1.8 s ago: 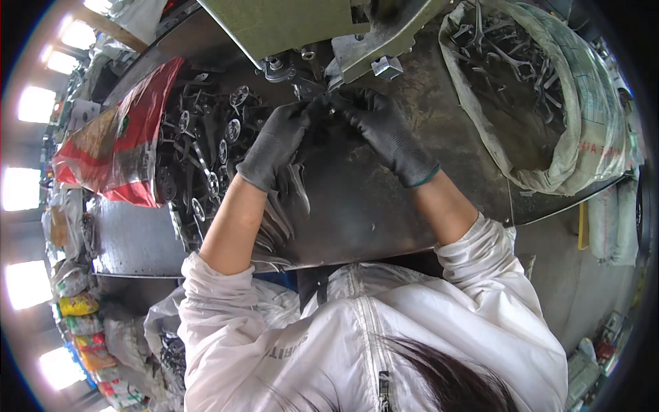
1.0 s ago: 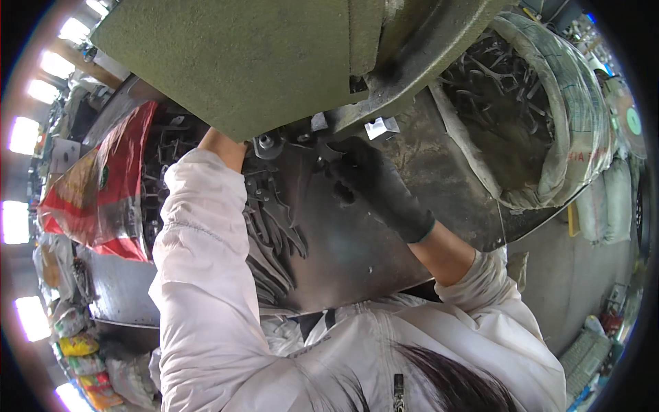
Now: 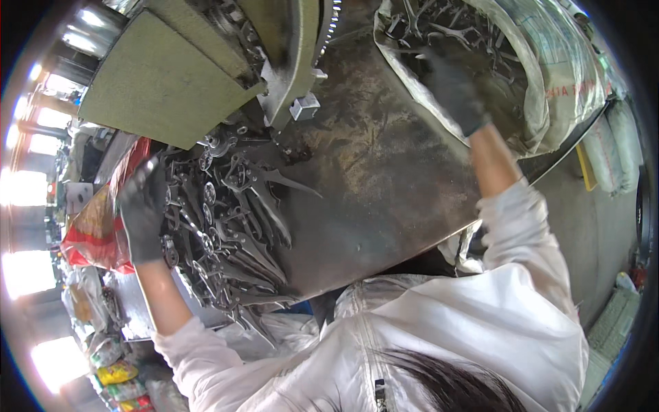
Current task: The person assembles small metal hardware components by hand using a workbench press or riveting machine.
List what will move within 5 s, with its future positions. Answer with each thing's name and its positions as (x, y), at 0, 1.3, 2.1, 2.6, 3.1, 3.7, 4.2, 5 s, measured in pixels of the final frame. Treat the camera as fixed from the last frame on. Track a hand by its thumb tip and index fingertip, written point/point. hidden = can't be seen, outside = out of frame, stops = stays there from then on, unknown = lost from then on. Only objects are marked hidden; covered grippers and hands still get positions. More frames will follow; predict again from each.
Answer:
metal locking clamp: hidden (261, 149) (270, 155) (273, 152) (301, 138) (265, 155) (274, 150) hidden
locking clamp body: hidden (358, 120) (358, 120) (358, 120) (358, 120) (358, 120) (358, 120) (330, 119)
curved metal handle: hidden hidden hidden hidden hidden (179, 176) (260, 180) (265, 145)
left hand: (158, 180)/(154, 163) (268, 168)/(277, 159) (165, 138)/(165, 134) (168, 130)/(158, 126) (168, 142)/(164, 135) (183, 187)/(195, 186) (259, 197)/(266, 186) (260, 154)/(271, 149)
right hand: (438, 81)/(427, 57) (287, 142)/(287, 142) (295, 154)/(292, 147) (299, 156)/(298, 146) (305, 157)/(308, 154) (295, 155)/(294, 149) (294, 172)/(286, 157) (329, 121)/(325, 120)

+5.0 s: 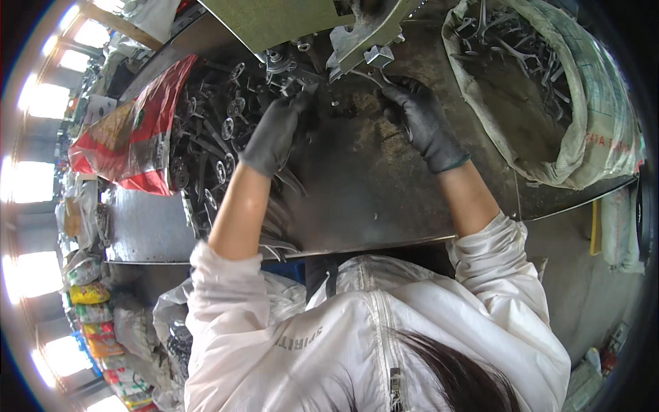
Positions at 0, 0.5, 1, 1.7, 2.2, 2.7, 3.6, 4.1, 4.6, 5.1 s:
locking clamp body: (379, 82) (326, 92) (319, 97) (306, 100) (314, 104) (312, 111) hidden hidden hidden hidden
curved metal handle: (305, 95) (304, 101) (302, 98) (303, 131) (312, 134) (327, 141) hidden hidden hidden hidden
bunch of locking clamps: hidden hidden (226, 209) (226, 209) (226, 209) (226, 209) (224, 195) (222, 192) (186, 162) (107, 240)
left hand: (298, 101)/(309, 101) (305, 109)/(317, 113) (310, 114)/(312, 105) (281, 123)/(267, 106) (151, 177)/(146, 163) (210, 277)/(204, 268) (206, 234)/(195, 230) (224, 222)/(204, 219) (195, 207)/(152, 214) (114, 283)/(89, 284)
right hand: (376, 86)/(371, 86) (332, 101)/(330, 96) (325, 103)/(323, 101) (325, 113)/(323, 108) (327, 113)/(324, 109) (334, 118)/(330, 115) (212, 190)/(214, 171) (229, 195)/(226, 188) (261, 117)/(255, 105) (153, 196)/(139, 177)

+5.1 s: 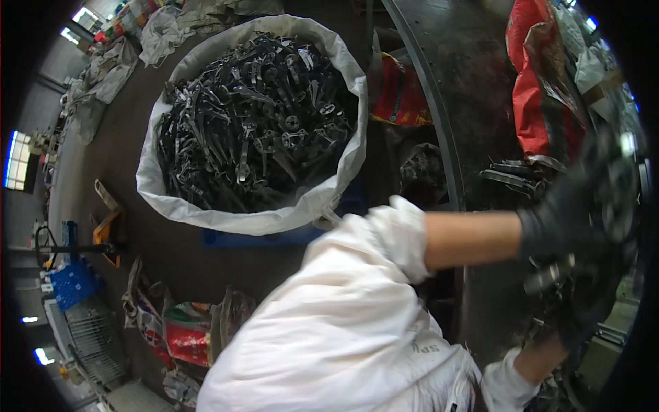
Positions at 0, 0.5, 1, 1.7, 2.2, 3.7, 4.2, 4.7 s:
red woven sack: (541, 88) (541, 88) (541, 88) (541, 88) (541, 88) (541, 88) (541, 88) (567, 100)
bunch of locking clamps: (608, 211) (275, 92) hidden hidden hidden hidden hidden hidden
tangled bunch of locking clamps: (535, 185) (535, 185) (535, 185) (547, 223) (562, 212) (545, 258) (246, 105) hidden
left hand: (605, 259)/(618, 176) (247, 133)/(225, 121) (520, 185)/(534, 153) (567, 215)/(564, 217) (592, 204)/(594, 209) (489, 312)/(514, 292) (226, 152)/(214, 139) (506, 68)/(487, 54)
right hand: (590, 276)/(601, 251) (449, 178)/(449, 156) (548, 311)/(552, 307) (588, 262)/(587, 261) (597, 251)/(594, 245) (490, 391)/(491, 369) (469, 93)/(485, 76) (547, 163)/(547, 162)

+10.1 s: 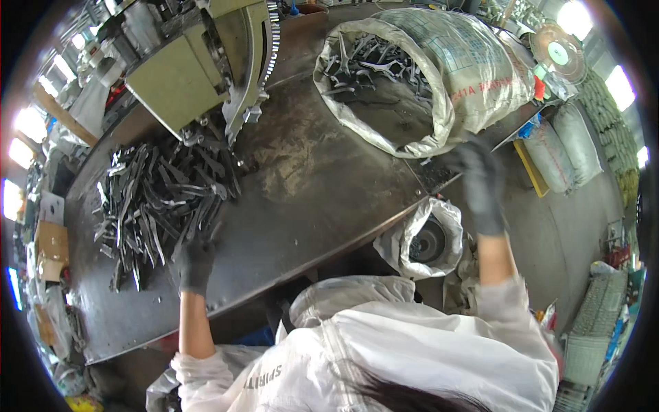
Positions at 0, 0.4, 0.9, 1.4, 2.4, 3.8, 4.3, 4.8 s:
curved metal handle: hidden (192, 265) (278, 179) (272, 184) (361, 156) (231, 164) (233, 157) (245, 159)
locking clamp body: hidden hidden hidden hidden (386, 57) (248, 131) (219, 139) (223, 143)
left hand: (208, 243)/(201, 238) (189, 257)/(197, 260) (278, 180)/(273, 170) (277, 173)/(274, 168) (353, 157)/(354, 140) (231, 173)/(242, 176) (234, 159)/(243, 161) (244, 160)/(251, 168)
right hand: (468, 152)/(463, 135) (385, 63)/(391, 48) (366, 98)/(371, 94) (397, 74)/(400, 77) (385, 84)/(399, 79) (279, 135)/(274, 136) (246, 146)/(243, 145) (254, 154)/(251, 152)

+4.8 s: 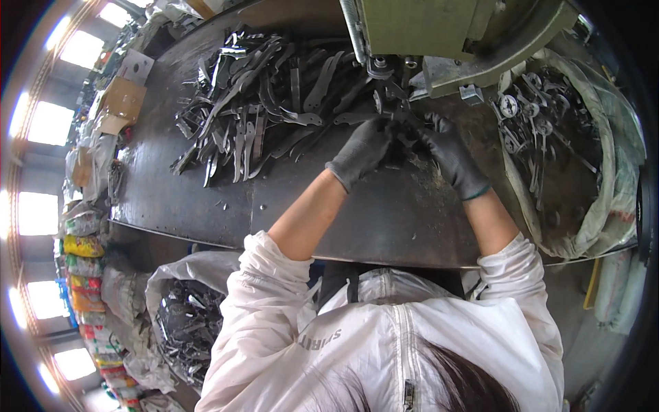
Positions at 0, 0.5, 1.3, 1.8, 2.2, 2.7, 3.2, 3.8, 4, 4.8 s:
curved metal handle: (395, 122) (397, 142) (409, 178) (340, 226) stops
locking clamp body: (407, 111) (414, 110) (436, 160) (360, 195) stops
curved metal handle: hidden (337, 141) (409, 116) (358, 140) (365, 131) (379, 117) (379, 143) (392, 157) (388, 168) (372, 213)
locking clamp body: hidden hidden hidden hidden (530, 123) (406, 111) (402, 113) (402, 117) (401, 114) (377, 193)
curved metal handle: hidden hidden hidden hidden hidden hidden hidden (342, 129) (386, 144) (385, 122)
left hand: (396, 124)/(396, 134) (353, 147)/(348, 149) (423, 142)/(421, 140) (367, 144)/(366, 150) (367, 137)/(368, 146) (382, 126)/(385, 124) (247, 92)/(272, 74) (335, 136)/(332, 115) (391, 169)/(386, 152) (382, 128)/(386, 134)
right hand: (413, 126)/(408, 120) (423, 131)/(418, 122) (420, 149)/(421, 143) (538, 157)/(539, 160) (523, 132)/(523, 128) (406, 120)/(401, 118) (413, 128)/(409, 122) (414, 136)/(412, 133) (409, 137)/(407, 131) (452, 116)/(446, 113)

